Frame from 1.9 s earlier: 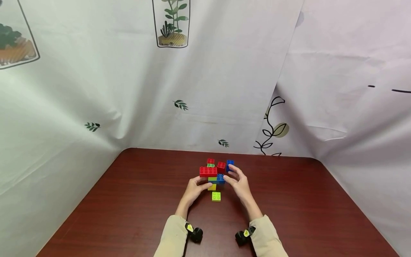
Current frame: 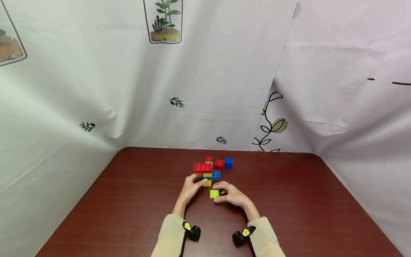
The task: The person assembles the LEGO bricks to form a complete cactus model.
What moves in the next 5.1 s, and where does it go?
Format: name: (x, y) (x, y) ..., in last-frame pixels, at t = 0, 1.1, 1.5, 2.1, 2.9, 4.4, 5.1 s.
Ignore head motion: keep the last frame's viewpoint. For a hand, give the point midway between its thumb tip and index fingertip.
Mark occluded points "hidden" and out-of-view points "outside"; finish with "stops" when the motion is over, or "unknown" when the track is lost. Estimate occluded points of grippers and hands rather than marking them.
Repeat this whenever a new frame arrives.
tall blue square brick: (229, 163) (229, 163) (229, 163) (229, 163) (228, 164) (216, 160) (206, 157)
right hand: (210, 196) (225, 175) (230, 169) (228, 162) (229, 162) (216, 157) (205, 154)

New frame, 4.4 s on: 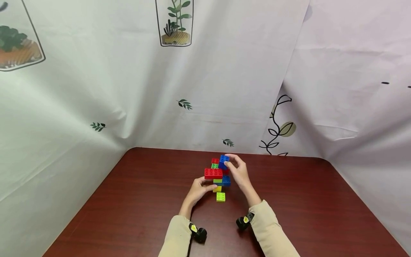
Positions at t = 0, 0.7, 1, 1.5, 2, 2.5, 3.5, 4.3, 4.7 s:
tall blue square brick: (224, 162) (214, 159) (208, 161) (205, 165) stops
right hand: (223, 159) (213, 156) (207, 158) (203, 163) stops

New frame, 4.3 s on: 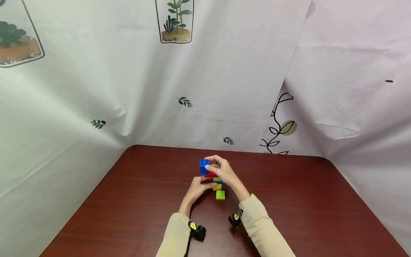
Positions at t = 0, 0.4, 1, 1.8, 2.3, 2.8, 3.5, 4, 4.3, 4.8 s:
right hand: (203, 164) (203, 164) (209, 160) (222, 165) (228, 170) (232, 171) (228, 164) stops

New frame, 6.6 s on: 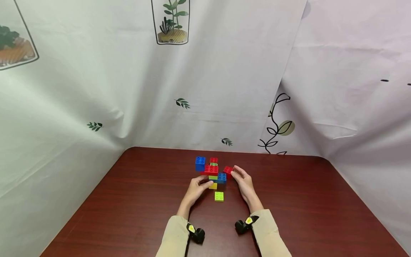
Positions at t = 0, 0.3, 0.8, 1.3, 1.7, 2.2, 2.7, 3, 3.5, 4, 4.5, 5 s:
lime green square brick: (219, 196) (219, 196) (219, 196) (219, 196) (219, 196) (220, 196) (223, 193) (224, 190) (231, 183) (234, 177) (230, 174) (227, 173)
right hand: (231, 170) (232, 174) (225, 187) (219, 193) (216, 196) (215, 199) (219, 197) (221, 193) (227, 184) (231, 177) (227, 172) (223, 171)

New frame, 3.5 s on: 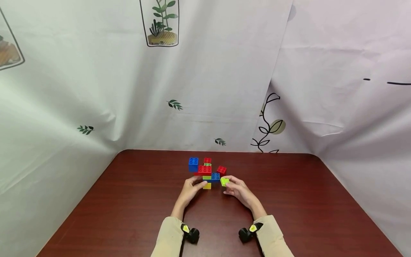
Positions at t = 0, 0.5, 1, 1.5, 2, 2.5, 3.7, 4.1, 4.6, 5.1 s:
lime green square brick: (225, 182) (227, 177) (224, 174) (220, 173) (220, 174) (220, 174) (220, 175) stops
right hand: (221, 183) (224, 177) (220, 171) (216, 171) (215, 173) (214, 174) (213, 175) (214, 175) (214, 175) (217, 173)

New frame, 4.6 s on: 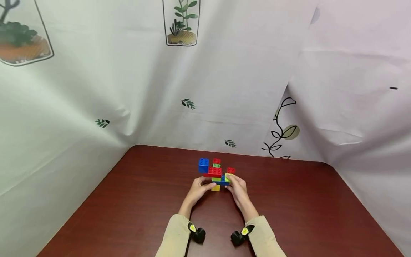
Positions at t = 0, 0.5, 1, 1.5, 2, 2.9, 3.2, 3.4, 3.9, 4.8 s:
tall red square brick: (231, 171) (231, 171) (231, 171) (231, 171) (230, 172) (239, 174) (241, 174) (238, 174) (235, 174) (234, 174)
right hand: (223, 176) (227, 174) (237, 174) (234, 172) (230, 172) (241, 172) (243, 170) (240, 169) (236, 170) (231, 172)

